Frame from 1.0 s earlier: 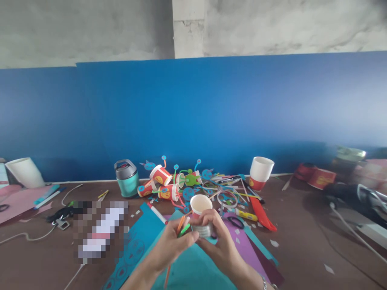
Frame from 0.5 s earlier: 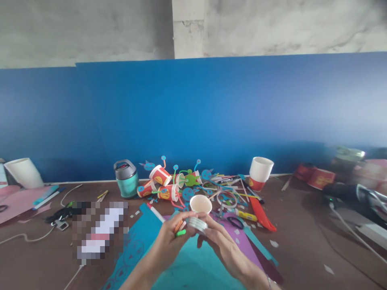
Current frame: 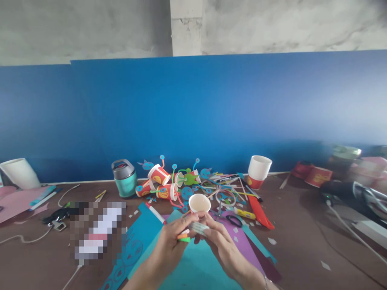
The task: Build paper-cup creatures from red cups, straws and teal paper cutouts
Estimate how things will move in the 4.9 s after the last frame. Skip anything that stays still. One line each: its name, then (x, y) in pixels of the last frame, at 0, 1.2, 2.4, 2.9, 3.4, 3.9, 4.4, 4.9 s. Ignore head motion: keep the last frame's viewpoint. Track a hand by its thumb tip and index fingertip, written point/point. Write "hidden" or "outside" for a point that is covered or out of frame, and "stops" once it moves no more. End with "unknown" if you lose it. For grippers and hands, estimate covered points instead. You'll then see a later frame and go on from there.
roll of clear tape: (200, 229) (198, 230) (196, 226) (195, 230) (195, 234) (192, 234) (187, 220) (186, 217)
bunch of orange and green straws: (183, 237) (186, 247) (180, 246) (181, 250) (179, 246) (178, 239) (177, 230) (179, 226)
black-handled scissors: (228, 218) (228, 218) (228, 218) (228, 218) (228, 218) (228, 218) (216, 221) (219, 221)
left hand: (193, 232)/(202, 217) (191, 238)/(197, 225) (187, 229)/(191, 226) (191, 236)/(195, 225) (190, 237)/(196, 223) (191, 235)/(192, 221) (187, 225)/(184, 225) (180, 221)/(183, 216)
right hand: (204, 229)/(195, 227) (203, 229)/(196, 227) (206, 230)/(197, 226) (203, 229)/(195, 226) (203, 235)/(197, 241) (203, 235)/(198, 239) (218, 212)/(212, 210) (231, 221)/(222, 207)

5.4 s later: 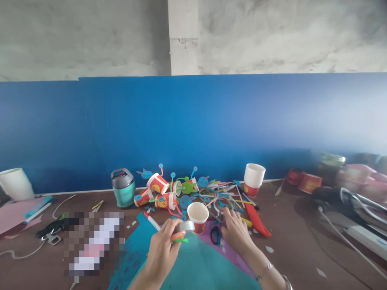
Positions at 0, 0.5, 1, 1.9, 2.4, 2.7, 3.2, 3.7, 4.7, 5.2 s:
roll of clear tape: (186, 226) (192, 231) (193, 234) (194, 242) (194, 246) (194, 247) (194, 247) (195, 243) (194, 248) (195, 234)
bunch of orange and green straws: (178, 237) (181, 242) (180, 250) (183, 252) (178, 243) (179, 247) (180, 243) (179, 243) (180, 240) (179, 236)
black-handled scissors: (218, 227) (227, 226) stops
left hand: (180, 231)/(183, 225) (183, 238)/(189, 225) (190, 240)/(190, 238) (190, 254)/(190, 255) (188, 238)/(180, 254) (190, 244)/(183, 254) (191, 245)/(181, 251) (191, 241)/(183, 249) (186, 249)/(179, 252) (188, 239)/(184, 247)
right hand: (228, 225)/(220, 211) (192, 241)/(190, 239) (197, 234)/(194, 228) (199, 239)/(190, 229) (199, 240)/(189, 229) (198, 241)/(189, 229) (197, 241)/(187, 231) (199, 237)/(190, 228) (198, 241)/(187, 231) (202, 234)/(192, 223)

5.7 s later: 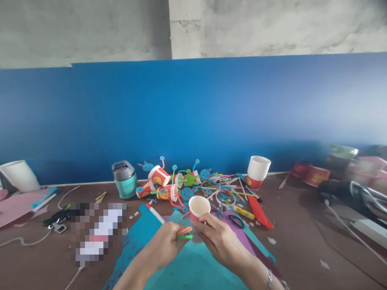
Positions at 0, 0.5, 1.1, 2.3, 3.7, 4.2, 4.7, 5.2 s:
roll of clear tape: (197, 233) (195, 240) (196, 233) (197, 243) (198, 251) (198, 251) (198, 248) (197, 242)
left hand: (188, 238)/(180, 246) (187, 249)/(179, 247) (185, 236)/(179, 239) (188, 246)/(180, 249) (185, 254)/(183, 267) (185, 252)/(184, 265) (187, 249)/(183, 260) (186, 248)/(181, 247)
right hand: (201, 232)/(190, 227) (196, 239)/(190, 239) (199, 228)/(192, 224) (198, 236)/(188, 233) (200, 244)/(188, 245) (199, 243)/(187, 240) (199, 241)/(187, 236) (198, 234)/(188, 227)

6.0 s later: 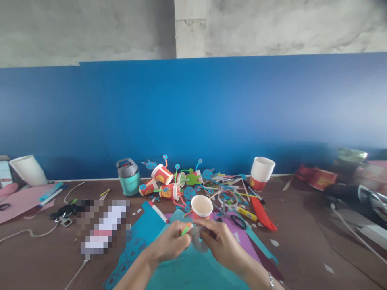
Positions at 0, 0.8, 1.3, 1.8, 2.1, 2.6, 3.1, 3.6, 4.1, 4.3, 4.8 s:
roll of clear tape: (200, 239) (200, 238) (200, 237) (200, 235) (200, 235) (200, 232) (202, 229) (201, 232) (201, 228) stops
bunch of orange and green straws: (185, 230) (187, 232) (187, 231) (186, 231) (186, 231) (186, 228) (187, 231) (186, 231) (183, 228) (186, 228) (179, 221)
right hand: (199, 231)/(191, 224) (198, 230)/(190, 223) (197, 230)/(191, 223) (197, 229)/(192, 221) (198, 228)/(192, 221) (199, 224)/(193, 218) (204, 223)/(196, 214) (200, 225)/(193, 218) (204, 223)/(196, 215) stops

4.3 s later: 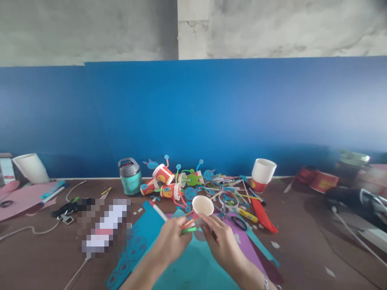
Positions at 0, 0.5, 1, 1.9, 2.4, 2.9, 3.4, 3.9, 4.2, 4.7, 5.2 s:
bunch of orange and green straws: (187, 228) (180, 221) (188, 232) (179, 222) (190, 237) (184, 224) (187, 236) (188, 228) (185, 233) (192, 238) (181, 226)
left hand: (186, 235)/(183, 236) (191, 230)/(194, 232) (183, 236)/(181, 237) (191, 224)/(192, 228) (182, 237)/(188, 239) (189, 230)/(187, 234) (181, 235)/(194, 233) (185, 232)/(187, 236) (181, 234)/(195, 226) (184, 239)/(191, 235) (189, 227)/(196, 221)
right hand: (205, 225)/(196, 215) (203, 223)/(196, 216) (204, 227)/(194, 217) (206, 223)/(197, 215) (204, 228)/(194, 219) (204, 230)/(194, 222) (204, 228)/(195, 220) (204, 229)/(195, 221) (204, 228)/(195, 219) (204, 232)/(194, 226) (205, 226)/(197, 220)

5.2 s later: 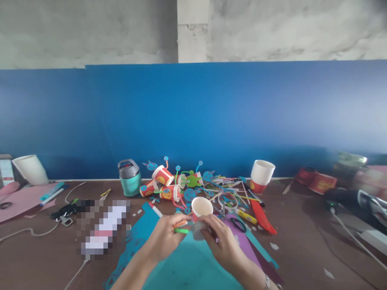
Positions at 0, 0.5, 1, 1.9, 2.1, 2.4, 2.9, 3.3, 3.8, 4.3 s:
roll of clear tape: (200, 230) (204, 224) (196, 225) (195, 231) (191, 229) (193, 230) (189, 216) (185, 214) (180, 209) (179, 208)
bunch of orange and green straws: (180, 228) (185, 233) (185, 236) (189, 243) (186, 237) (188, 239) (179, 224) (178, 224) (174, 220) (176, 217)
black-handled scissors: (231, 222) (231, 222) (231, 222) (231, 222) (231, 222) (231, 222) (231, 222) (228, 223) (229, 210) hidden
left hand: (188, 229)/(195, 222) (200, 237)/(203, 217) (184, 235)/(194, 223) (189, 238)/(199, 231) (185, 233)/(195, 225) (185, 236)/(195, 229) (186, 221)/(185, 218) (181, 219)/(182, 215) (174, 215)/(177, 209) (171, 215)/(175, 204)
right hand: (204, 228)/(196, 222) (205, 224)/(206, 225) (207, 227)/(200, 222) (208, 230)/(208, 237) (206, 228)/(200, 229) (205, 230)/(197, 230) (222, 230)/(226, 222) (230, 228)/(230, 216) (228, 205)/(216, 205) (213, 221)/(202, 239)

